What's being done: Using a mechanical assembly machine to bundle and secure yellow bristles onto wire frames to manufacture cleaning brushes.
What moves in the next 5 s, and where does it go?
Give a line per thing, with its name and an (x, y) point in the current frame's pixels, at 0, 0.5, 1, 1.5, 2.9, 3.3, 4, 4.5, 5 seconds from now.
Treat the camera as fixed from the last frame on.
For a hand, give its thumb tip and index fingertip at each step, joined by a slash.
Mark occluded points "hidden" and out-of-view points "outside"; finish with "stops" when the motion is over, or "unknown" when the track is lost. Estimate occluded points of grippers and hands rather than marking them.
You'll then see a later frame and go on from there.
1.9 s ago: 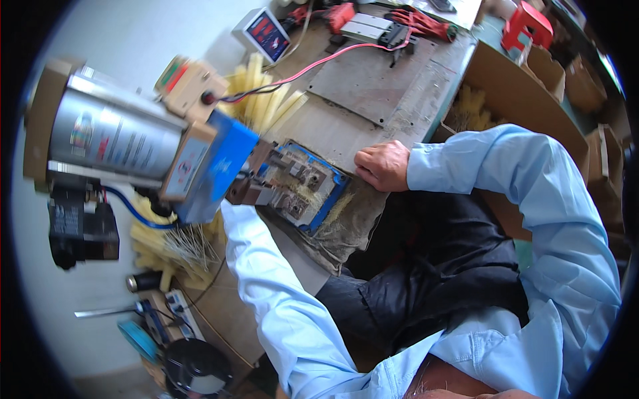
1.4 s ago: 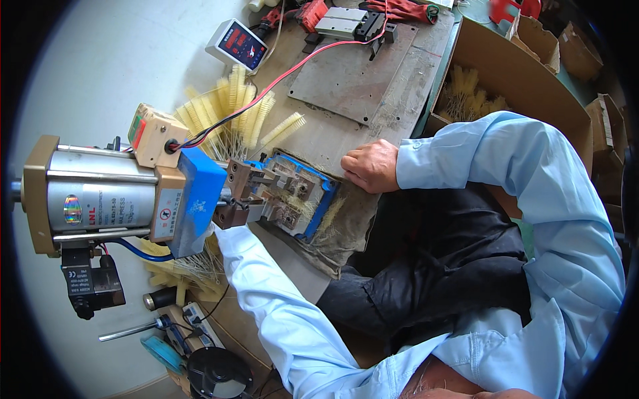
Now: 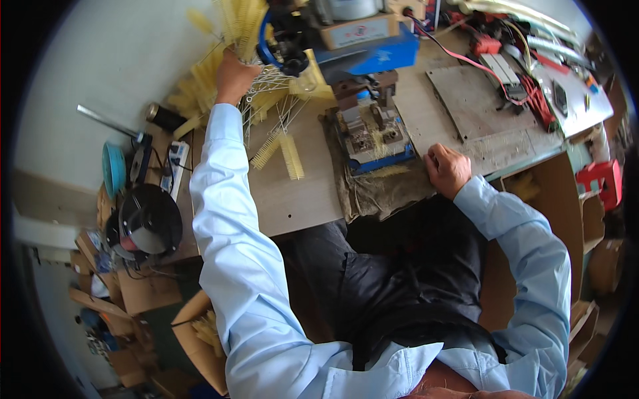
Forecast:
large pile of yellow wire brushes: (243, 35) (207, 85) (196, 67) (173, 115) (211, 122) (222, 116) stops
fan-shaped bunch of yellow wire brushes: hidden hidden hidden hidden hidden (261, 115) (261, 105) (244, 96) (188, 136)
left hand: (261, 64)/(240, 49) (246, 100)/(229, 81) (218, 71)/(198, 59) (189, 139)/(169, 130) (265, 152)/(241, 113) (252, 141)/(241, 112) (257, 131)/(252, 116) (256, 114)/(253, 117) (215, 140)/(205, 139)

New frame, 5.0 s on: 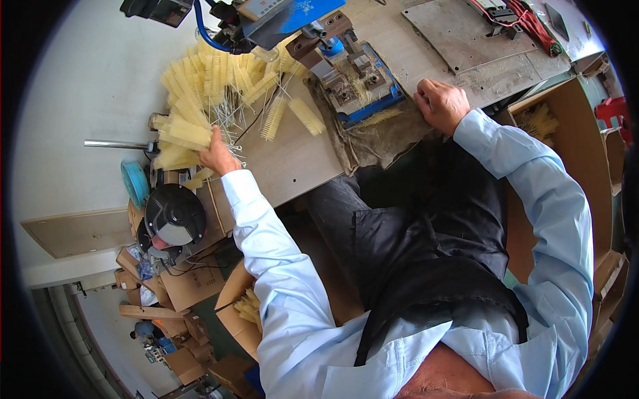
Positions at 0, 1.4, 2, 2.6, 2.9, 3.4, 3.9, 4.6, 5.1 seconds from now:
fan-shaped bunch of yellow wire brushes: (192, 130) (190, 160) (262, 113) (265, 107) (210, 105) (249, 82) (250, 77) (223, 91) (218, 134)
left hand: (216, 126)/(208, 128) (211, 128)/(220, 133) (263, 139)/(255, 132) (266, 140)/(260, 139) (238, 123)/(240, 123) (259, 102)/(253, 102) (275, 87)/(274, 84) (246, 113)/(247, 115) (253, 144)/(254, 139)
right hand: (419, 95)/(426, 93) (421, 93)/(428, 92) (420, 94)/(427, 92) (418, 94)/(424, 93) (421, 95)/(427, 93) (419, 97)/(425, 95) (418, 96)/(425, 95) (419, 94)/(427, 93) (366, 127)/(368, 120)

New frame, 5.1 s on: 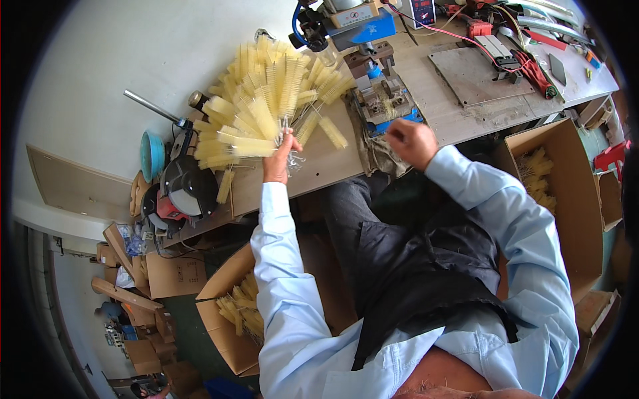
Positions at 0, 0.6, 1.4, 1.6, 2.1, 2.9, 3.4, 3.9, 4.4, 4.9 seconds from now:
fan-shaped bunch of yellow wire brushes: (262, 118) (343, 114) (422, 184) (419, 187) (413, 195) (411, 196) (413, 196) (408, 193) (421, 191) (365, 158)
small bunch of yellow wire brushes: hidden hidden (289, 107) (304, 120) (217, 77) (266, 67) (320, 88) (291, 87) (270, 92) hidden
left hand: (290, 135)/(291, 132) (342, 170)/(333, 152) (267, 117)/(274, 105) (275, 121)/(281, 111) (240, 86)/(240, 81) (281, 90)/(281, 88) (321, 106)/(317, 98) (292, 112)/(284, 114) (284, 117)/(285, 119) (362, 188)/(364, 175)
right hand: (389, 137)/(391, 132) (333, 151)/(333, 141) (414, 219)/(412, 207) (416, 220)/(412, 209) (408, 231)/(406, 215) (409, 234)/(408, 216) (410, 235)/(408, 222) (407, 233)/(408, 214) (414, 228)/(409, 217) (367, 201)/(364, 184)

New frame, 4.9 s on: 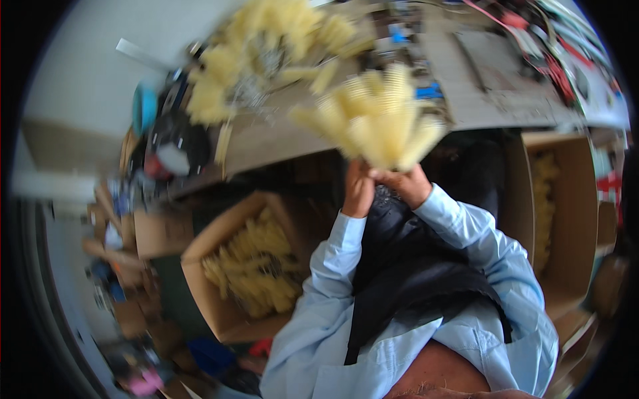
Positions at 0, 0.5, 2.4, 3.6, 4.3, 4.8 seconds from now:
fan-shaped bunch of yellow wire brushes: (379, 125) (376, 144) (339, 148) (254, 98) (272, 124) (264, 100)
left hand: (372, 157)/(374, 142) (398, 194)/(401, 171) (382, 169)/(384, 174) (230, 84)/(226, 84) (250, 99)/(248, 98) (289, 134)/(280, 126)
right hand: (375, 172)/(373, 153) (386, 196)/(381, 186) (396, 169)/(376, 177) (407, 169)/(402, 177) (412, 167)/(408, 174) (417, 165)/(414, 172)

